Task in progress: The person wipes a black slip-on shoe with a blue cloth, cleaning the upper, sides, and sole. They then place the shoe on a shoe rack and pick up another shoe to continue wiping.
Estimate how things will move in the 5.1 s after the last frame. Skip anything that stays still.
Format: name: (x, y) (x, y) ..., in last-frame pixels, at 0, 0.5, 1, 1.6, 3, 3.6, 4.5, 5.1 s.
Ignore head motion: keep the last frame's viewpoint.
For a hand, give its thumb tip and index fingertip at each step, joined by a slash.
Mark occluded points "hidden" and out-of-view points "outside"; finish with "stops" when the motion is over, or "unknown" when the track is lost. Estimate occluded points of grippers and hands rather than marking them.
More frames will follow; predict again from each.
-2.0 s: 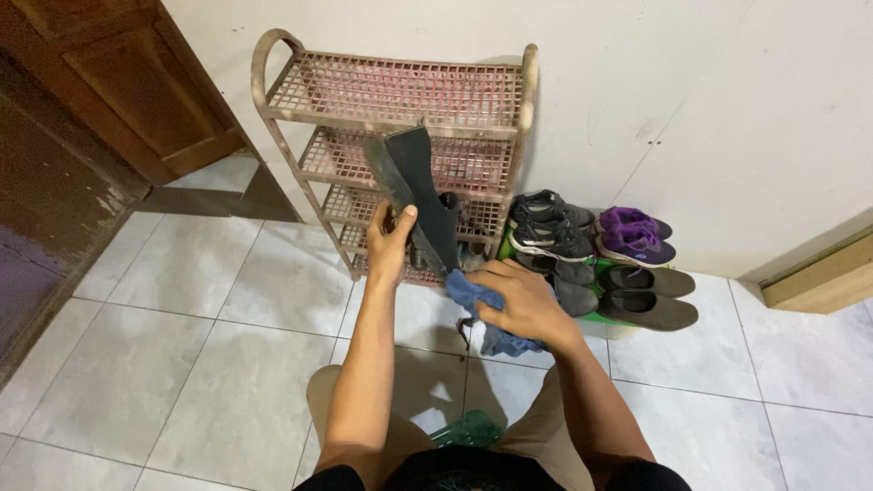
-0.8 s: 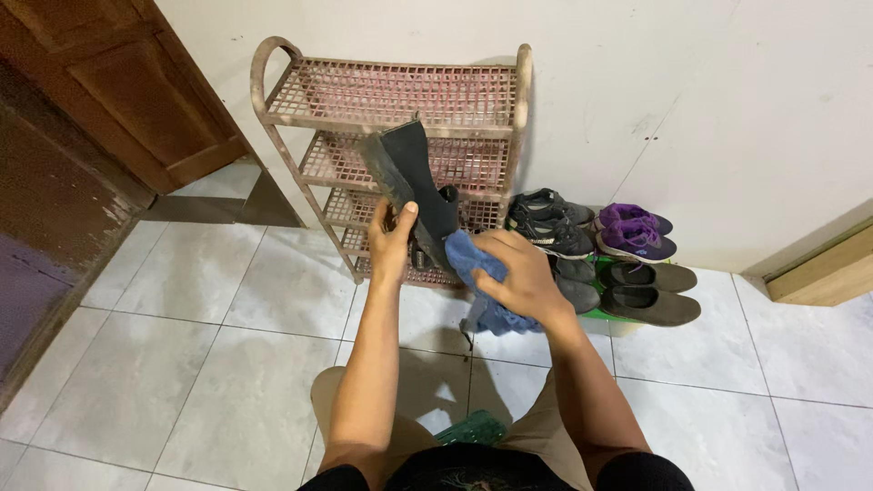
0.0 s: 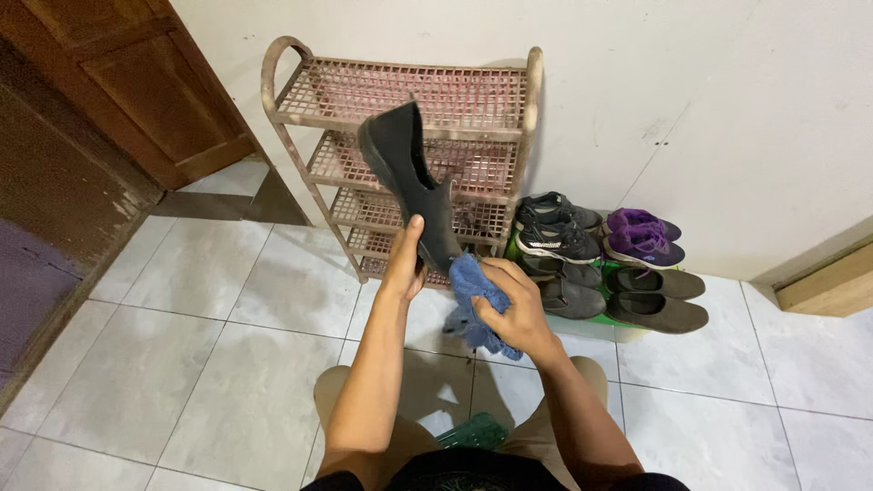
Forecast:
black slip-on shoe: (412, 185) (424, 194) (447, 183) (432, 195) (415, 206) (401, 197) stops
blue cloth: (477, 307) (492, 323) (503, 316) (523, 291) (531, 274) (495, 299) (513, 299) (496, 292)
left hand: (415, 217)/(431, 213) (424, 226)/(434, 212) (438, 225)/(391, 183) (445, 218)/(445, 209) (439, 225)/(418, 202) (430, 214)/(411, 202) (429, 216)/(412, 205) (434, 220)/(415, 210)
right hand: (477, 300)/(479, 267) (490, 287)/(483, 259) (512, 276)/(496, 251) (529, 250)/(517, 229) (533, 237)/(531, 211) (472, 263)/(476, 237) (492, 255)/(492, 226) (472, 259)/(474, 227)

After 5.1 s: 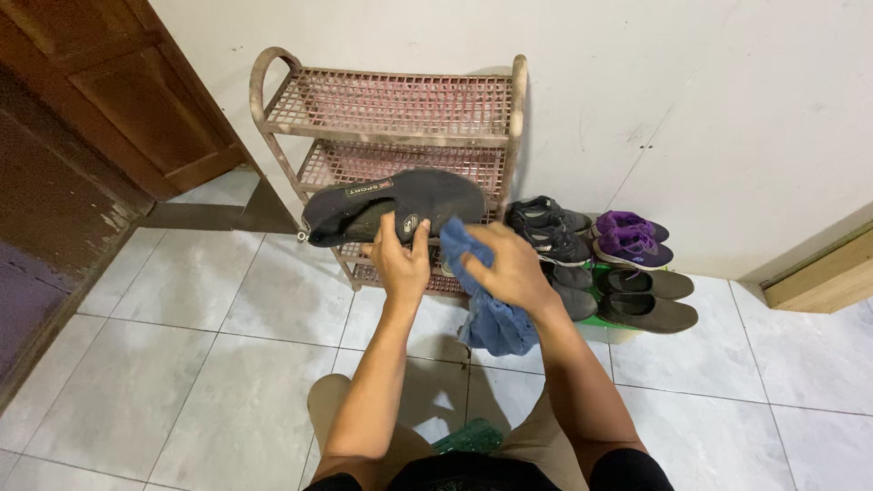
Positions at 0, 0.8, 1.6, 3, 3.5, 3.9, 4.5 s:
black slip-on shoe: (396, 206) (399, 209) (411, 208) (420, 205) stops
blue cloth: (488, 292) (481, 292) (487, 274) (487, 272) (466, 279) (479, 263) (466, 296)
left hand: (426, 222)/(407, 213) (429, 225)/(413, 216) (418, 224)/(421, 212) (415, 220)/(419, 204) (413, 221)/(422, 201) (416, 222)/(422, 201) (410, 219)/(417, 197)
right hand: (464, 260)/(466, 229) (459, 268)/(458, 237) (467, 244)/(470, 212) (483, 249)/(476, 213) (450, 271)/(444, 238) (475, 240)/(479, 204) (448, 280)/(441, 246)

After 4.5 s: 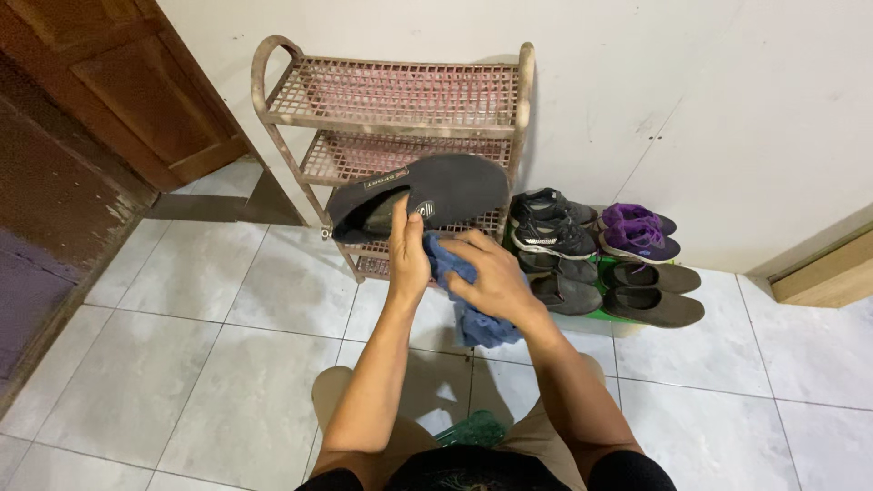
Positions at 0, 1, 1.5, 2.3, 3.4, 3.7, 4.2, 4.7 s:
black slip-on shoe: (420, 196) (436, 203) (433, 201) (433, 196) (436, 201) (437, 197) (454, 204) (478, 200)
blue cloth: (469, 292) (476, 249) (471, 281) (473, 293) (482, 261) (494, 293) (494, 290) (513, 276)
left hand: (413, 215)/(419, 192) (418, 221)/(427, 200) (405, 213)/(421, 187) (406, 210)/(414, 180) (417, 209)/(420, 187) (413, 207)/(420, 187) (430, 210)/(448, 196) (366, 221)/(369, 213)
right hand: (450, 276)/(443, 242) (454, 257)/(442, 225) (463, 265)/(466, 234) (463, 275)/(459, 242) (486, 252)/(489, 219) (478, 268)/(474, 237) (502, 245)/(505, 189) (534, 234)/(532, 184)

